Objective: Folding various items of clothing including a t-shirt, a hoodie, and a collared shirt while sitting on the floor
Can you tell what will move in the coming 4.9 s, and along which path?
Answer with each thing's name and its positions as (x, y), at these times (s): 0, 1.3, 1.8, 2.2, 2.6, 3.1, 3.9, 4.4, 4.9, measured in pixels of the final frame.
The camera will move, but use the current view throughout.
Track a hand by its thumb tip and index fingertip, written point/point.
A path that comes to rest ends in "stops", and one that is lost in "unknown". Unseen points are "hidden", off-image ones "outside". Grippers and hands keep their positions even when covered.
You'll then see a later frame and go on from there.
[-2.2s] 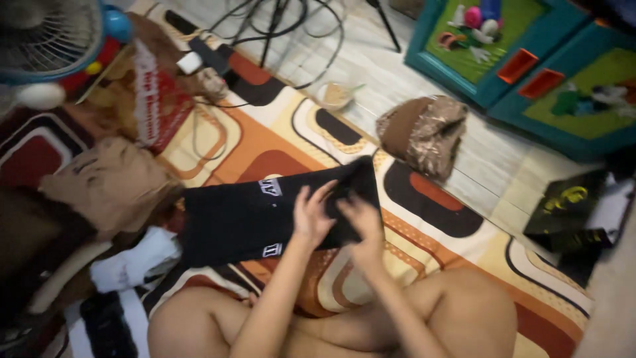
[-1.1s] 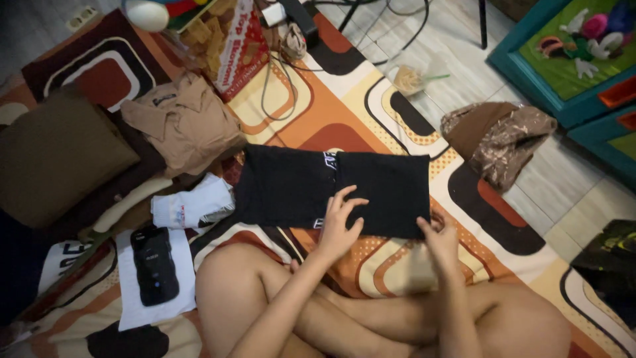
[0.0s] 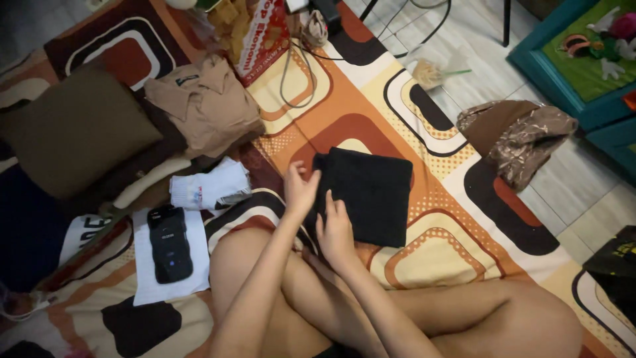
black t-shirt with white lettering: (364, 197) (393, 204) (391, 200) (390, 203) (393, 209) stops
left hand: (319, 171)/(302, 160) (376, 191)/(353, 172) (356, 200)/(351, 206) (356, 207)/(349, 216) (362, 210)/(361, 192) (380, 205)/(383, 175) (379, 205)/(383, 177) (379, 207)/(380, 177) (356, 183)/(348, 166)
right hand: (320, 216)/(328, 192) (438, 177)/(444, 166) (423, 208)/(429, 210) (424, 216)/(427, 220) (416, 217)/(431, 200) (381, 210)/(386, 181) (379, 210)/(388, 182) (426, 181)/(435, 182) (415, 184)/(437, 181)

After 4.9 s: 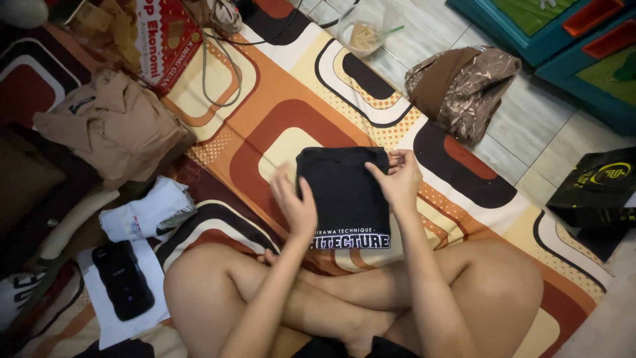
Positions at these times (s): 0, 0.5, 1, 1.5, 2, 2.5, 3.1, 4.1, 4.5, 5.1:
left hand: (303, 178)/(290, 162) (304, 164)/(297, 168) (300, 164)/(306, 155) (300, 152)/(301, 153) (299, 188)/(297, 180) (302, 189)/(302, 190) (297, 183)/(297, 185) (296, 156)/(299, 156) (297, 149)/(299, 157) (334, 174)/(325, 153)
right hand: (369, 164)/(390, 155) (393, 162)/(391, 156) (395, 157)/(391, 152) (388, 151)/(391, 150) (380, 169)/(388, 169) (384, 173)/(390, 170) (387, 172)/(389, 177) (383, 153)/(386, 145) (373, 145)/(376, 137) (373, 133)/(376, 146)

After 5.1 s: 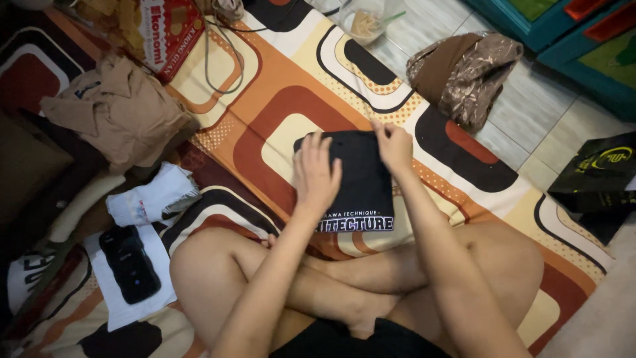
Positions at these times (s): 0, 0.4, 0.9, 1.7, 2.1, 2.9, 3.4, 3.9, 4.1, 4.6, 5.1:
black t-shirt with white lettering: (348, 182) (347, 182) (346, 181) (343, 183) (343, 184) (317, 172) (36, 235) outside outside outside outside
left hand: (336, 161)/(326, 139) (347, 166)/(332, 138) (350, 169)/(332, 138) (351, 186)/(340, 155) (322, 178)/(293, 164) (265, 161)/(255, 163) outside outside outside outside outside
right hand: (375, 120)/(377, 134) (367, 142)/(371, 128) (371, 128)/(374, 124) (349, 190)/(351, 159) (368, 181)/(381, 162) (353, 164)/(358, 150) (86, 218)/(63, 183) outside outside outside outside

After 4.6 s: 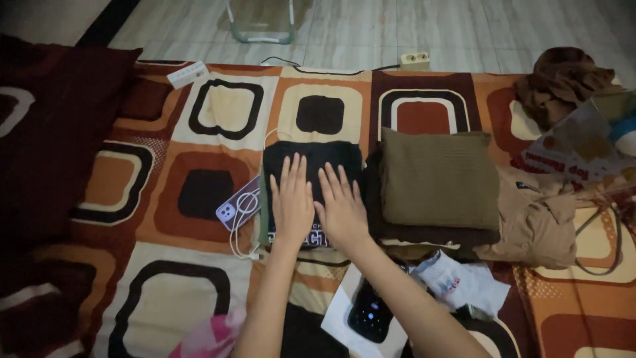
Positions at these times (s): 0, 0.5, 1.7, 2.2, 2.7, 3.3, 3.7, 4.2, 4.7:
left hand: (310, 182)/(304, 156) (305, 189)/(301, 163) outside outside outside outside outside outside outside
right hand: (313, 202)/(319, 170) (311, 212)/(314, 178) outside outside unknown

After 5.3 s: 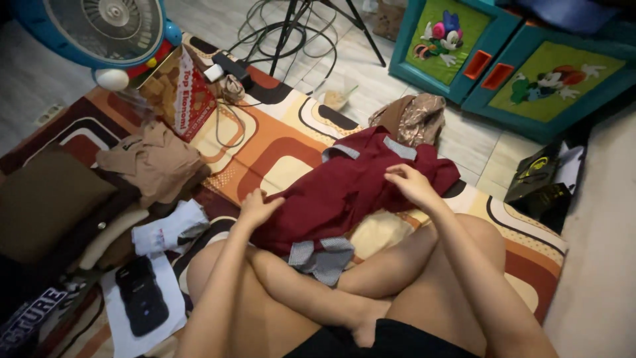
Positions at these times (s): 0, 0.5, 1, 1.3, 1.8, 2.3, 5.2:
maroon collared shirt with gray trim: (348, 194) (355, 192) (354, 182) (355, 179) (346, 181) (341, 183) (392, 129)
left hand: (285, 199)/(266, 194) (318, 205)/(307, 204) (278, 179)/(266, 179) (292, 214)/(297, 190) (287, 183)/(284, 182) (293, 188)/(283, 193) (348, 146)/(345, 116)
right hand: (381, 176)/(385, 171) (326, 239)/(338, 225) (399, 178)/(406, 159) (373, 185)/(369, 173) (333, 158)/(330, 136) (318, 150)/(320, 151) unknown

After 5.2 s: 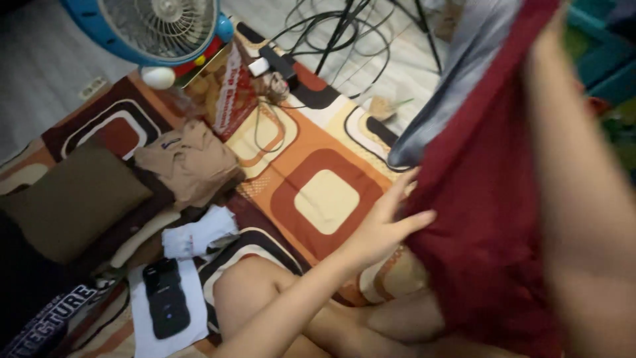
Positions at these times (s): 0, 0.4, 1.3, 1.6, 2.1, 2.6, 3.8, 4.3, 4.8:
maroon collared shirt with gray trim: (487, 194) (424, 197) (369, 191) (377, 194) (381, 188) (376, 194) (379, 171) (378, 171) (376, 186)
left hand: (435, 214)/(432, 171) (323, 236)/(311, 214) (252, 230)/(241, 221) (248, 233)/(238, 222) (239, 224)/(234, 215) (236, 191)/(258, 192) (252, 201)/(242, 197) (232, 203)/(233, 201) (220, 229)/(221, 226)

